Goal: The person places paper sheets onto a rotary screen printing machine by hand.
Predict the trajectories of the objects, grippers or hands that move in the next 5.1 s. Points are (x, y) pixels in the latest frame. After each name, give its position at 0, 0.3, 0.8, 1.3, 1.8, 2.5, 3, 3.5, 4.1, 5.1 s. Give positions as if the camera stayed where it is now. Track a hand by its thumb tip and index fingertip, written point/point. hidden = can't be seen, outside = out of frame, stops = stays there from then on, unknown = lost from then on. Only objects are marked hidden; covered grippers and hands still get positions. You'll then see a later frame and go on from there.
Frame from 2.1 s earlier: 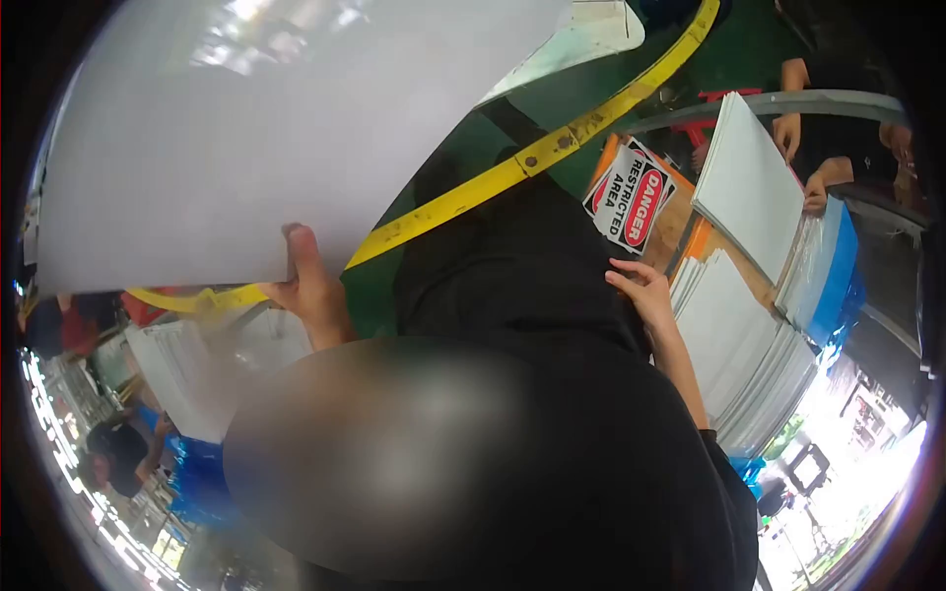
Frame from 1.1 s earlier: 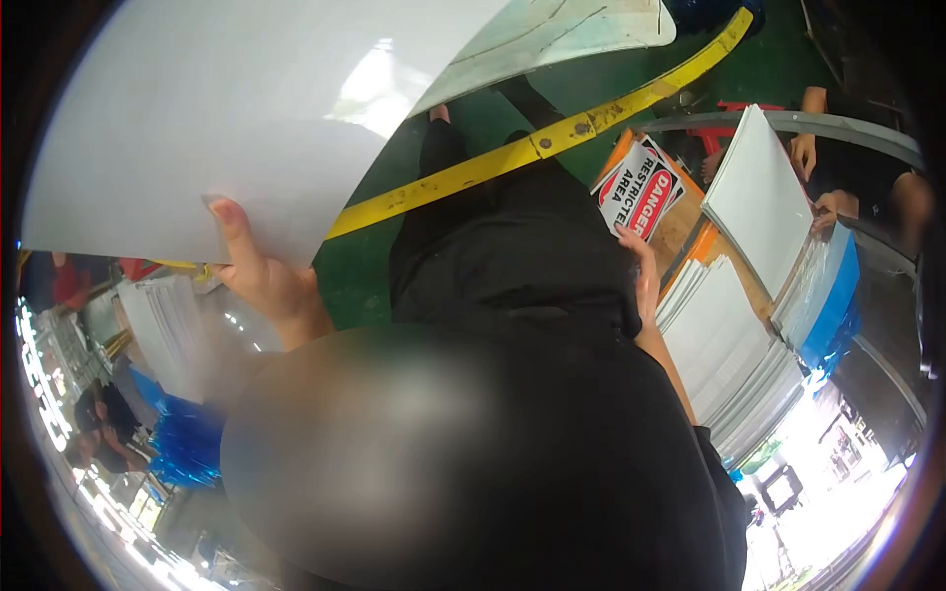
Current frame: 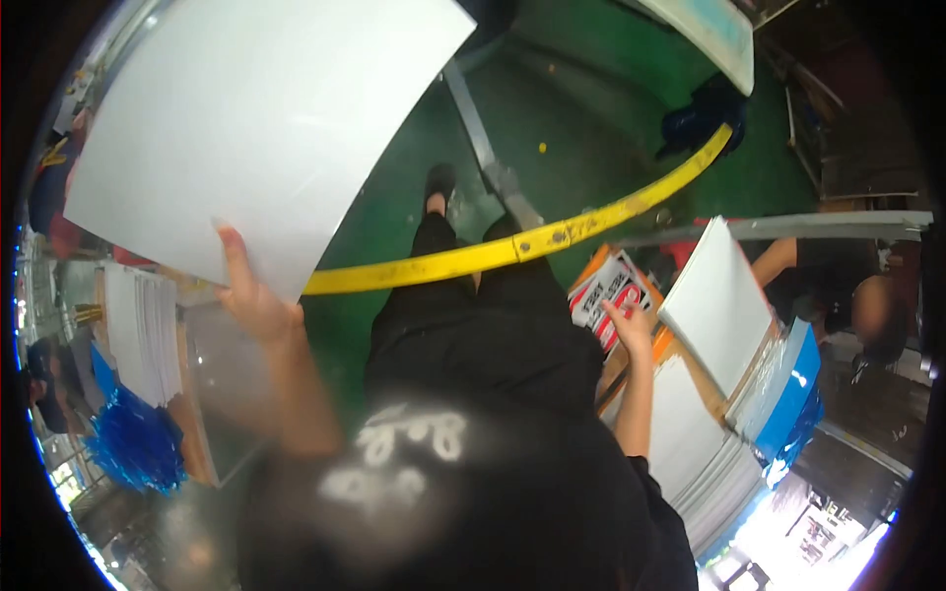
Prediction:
glossy white sheet: (266, 126) (297, 85) (411, 56) (412, 23) (403, 39) (400, 50) (398, 51) (408, 52) stops
left hand: (222, 228)/(223, 206) (233, 249)/(233, 226) (300, 166)/(285, 145) (348, 66)/(320, 44) (345, 111)/(312, 69) (347, 118)/(318, 79) (345, 115)/(316, 78) (343, 113)/(323, 80) (341, 119)/(355, 83) (448, 250)/(465, 237)
right hand: (609, 309)/(625, 305) (639, 233)/(631, 216) (606, 120)/(612, 94) (518, 47)/(567, 34) (508, 57)/(563, 37) (503, 66)/(558, 46) (505, 70)/(558, 52) (505, 72)/(559, 54) (545, 95)/(556, 64) (711, 349)/(723, 328)

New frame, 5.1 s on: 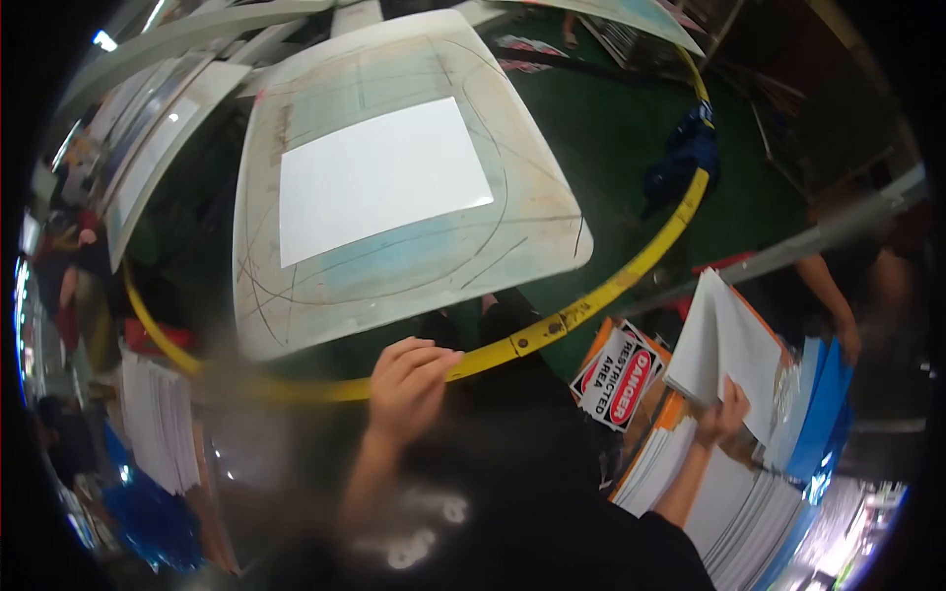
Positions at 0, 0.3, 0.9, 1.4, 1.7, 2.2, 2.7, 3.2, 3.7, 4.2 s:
glossy white sheet: (739, 347) (818, 358) (574, 238) (471, 198) (409, 158) (384, 160) (381, 165) stops
left hand: (439, 367)/(453, 355) (552, 416)/(564, 363) (506, 396)/(511, 339) (368, 308)/(354, 265) (327, 230)/(312, 195) (328, 242)/(308, 207) (330, 245)/(310, 210) stops
right hand: (719, 403)/(728, 379) (753, 460)/(760, 456) (603, 481)/(636, 394) (627, 253)/(639, 227) (532, 175)/(562, 136) (474, 172)/(514, 124) (473, 179)/(511, 134) (470, 181)/(508, 137) stops

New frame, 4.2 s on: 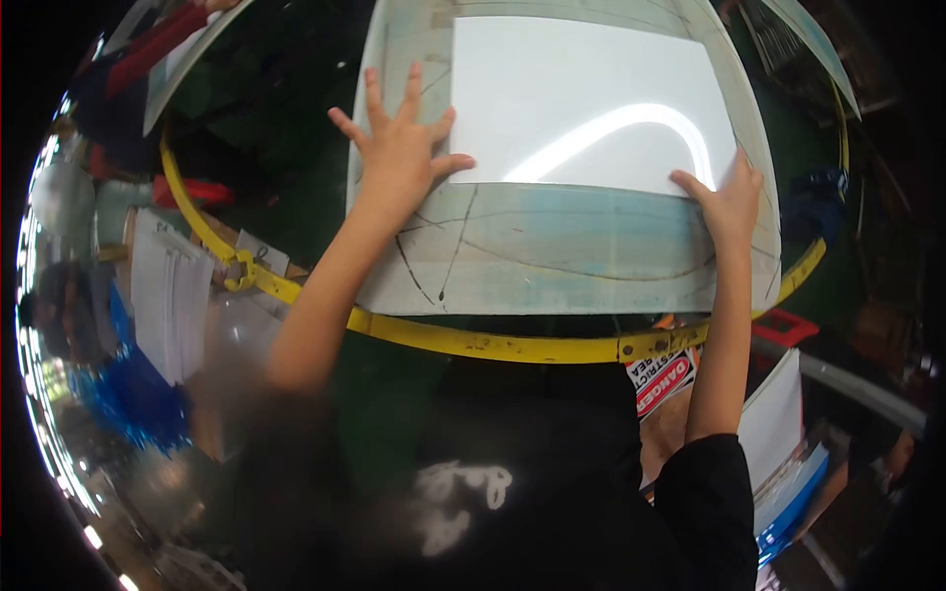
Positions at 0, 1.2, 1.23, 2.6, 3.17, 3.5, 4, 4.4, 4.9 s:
glossy white sheet: (591, 103) (710, 149) (710, 149) (710, 149) (710, 149) hidden hidden hidden hidden
glossy white sheet: (772, 421) (779, 441) (780, 443) (851, 483) (752, 147) (618, 93) (583, 87) (574, 87) (570, 89)
left hand: (469, 161)/(450, 117) (647, 480)/(674, 484) (651, 487)/(678, 491) (722, 462)/(757, 435) (569, 236)/(555, 158) (482, 150)/(459, 90) (473, 154)/(452, 99) (473, 155)/(450, 100) (472, 155)/(454, 108)
right hand: (677, 175)/(727, 147) (709, 437)/(755, 419) (709, 438)/(755, 420) (682, 464)/(771, 472) (776, 255)/(808, 252) (712, 170)/(761, 169) (697, 160)/(750, 158) (690, 160)/(742, 157) (688, 160)/(740, 154)

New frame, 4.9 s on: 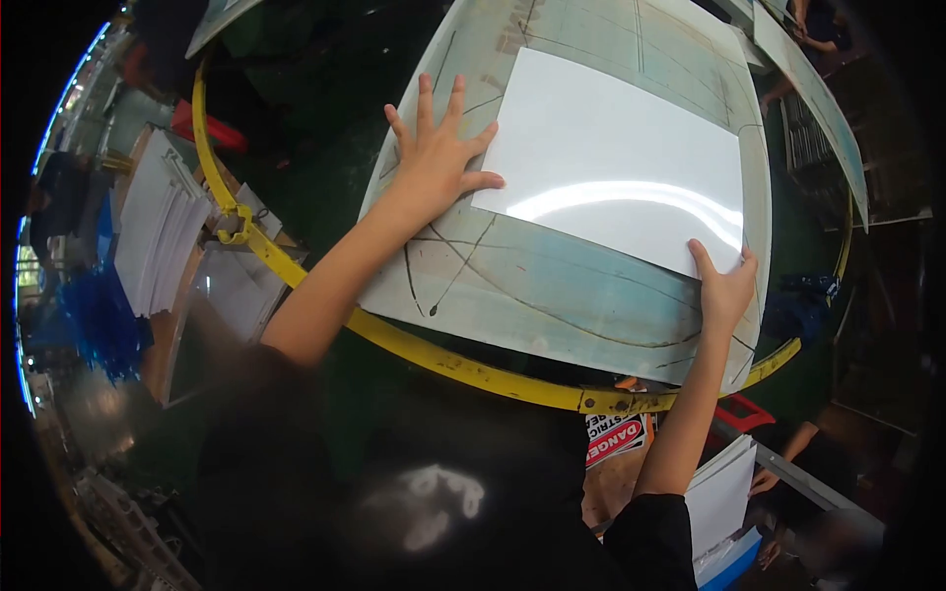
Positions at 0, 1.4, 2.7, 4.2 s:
glossy white sheet: (618, 160) (641, 187) (220, 130) hidden
glossy white sheet: (718, 495) (718, 495) (723, 535) (703, 261)
left hand: (498, 185)/(495, 134) (495, 182)/(492, 130) (625, 543)/(627, 535) (579, 238)/(578, 171)
right hand: (694, 242)/(743, 248) (684, 249)/(720, 239) (671, 537)/(697, 526) (748, 356)/(806, 364)

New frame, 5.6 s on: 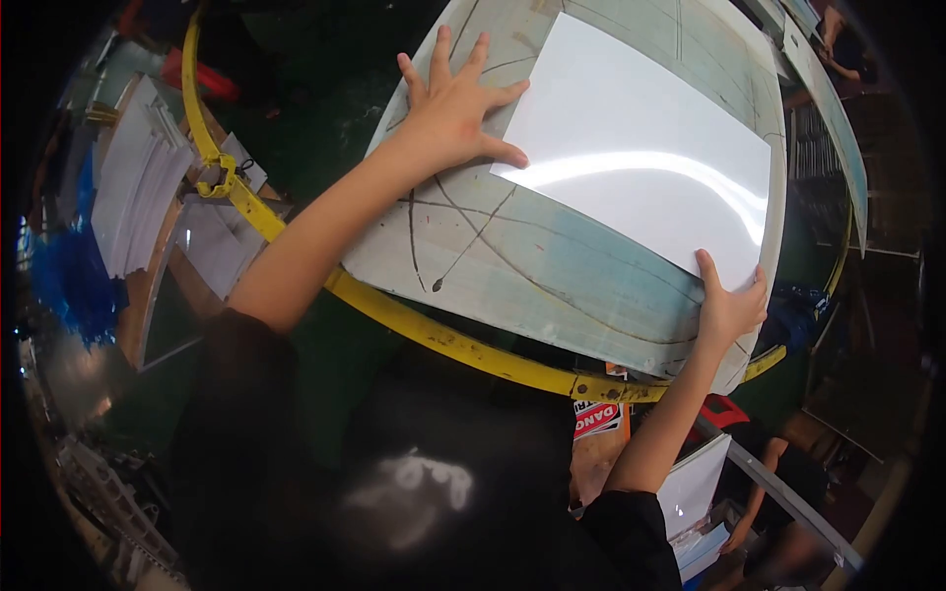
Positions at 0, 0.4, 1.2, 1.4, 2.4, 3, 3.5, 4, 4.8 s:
glossy white sheet: (645, 151) (648, 143) (678, 187) (678, 187) (678, 187) (678, 187) (678, 187) hidden hidden
glossy white sheet: (693, 485) (693, 485) (693, 485) (693, 485) (715, 570) (735, 422) (702, 236) (656, 145) (647, 148)
left hand: (518, 168)/(523, 88) (519, 163)/(523, 88) (567, 320)/(646, 312) (524, 522)/(562, 518) outside (630, 524)/(643, 507) (584, 289)/(596, 229) (522, 157)/(521, 92) (520, 171)/(518, 102)
right hand: (700, 254)/(761, 270) (700, 250)/(761, 264) (722, 370)/(763, 354) (640, 488)/(693, 468) outside (646, 573)/(730, 561) (745, 354)/(781, 354) (713, 257)/(765, 257) (704, 256)/(757, 255)

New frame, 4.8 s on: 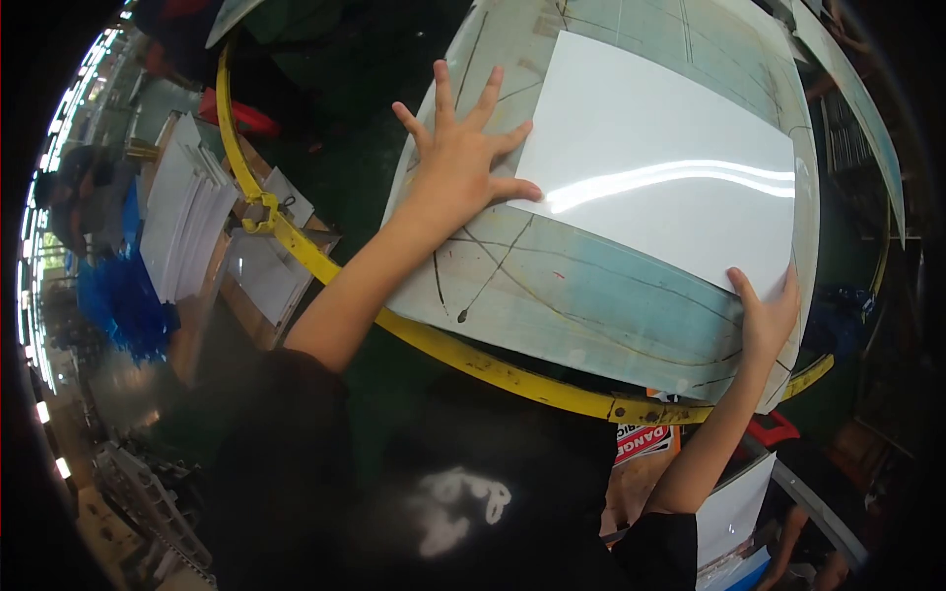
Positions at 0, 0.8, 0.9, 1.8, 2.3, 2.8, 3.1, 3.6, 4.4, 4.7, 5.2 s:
glossy white sheet: (665, 163) (663, 164) (666, 164) (676, 176) (703, 198) (736, 268) (736, 268) (736, 268) (736, 268) hidden hidden
glossy white sheet: (733, 510) (733, 510) (733, 510) (733, 510) (733, 510) (728, 517) (727, 521) (732, 589) (771, 320) (728, 193) (673, 156)
right hand: (735, 271)/(791, 264) (732, 270)/(786, 264) (732, 271)/(785, 264) (729, 273)/(757, 246) (783, 394)/(815, 378) (673, 531)/(719, 511) (685, 563)/(705, 557) outside (742, 488)/(771, 483) (788, 355)/(815, 350) (751, 265)/(795, 258)

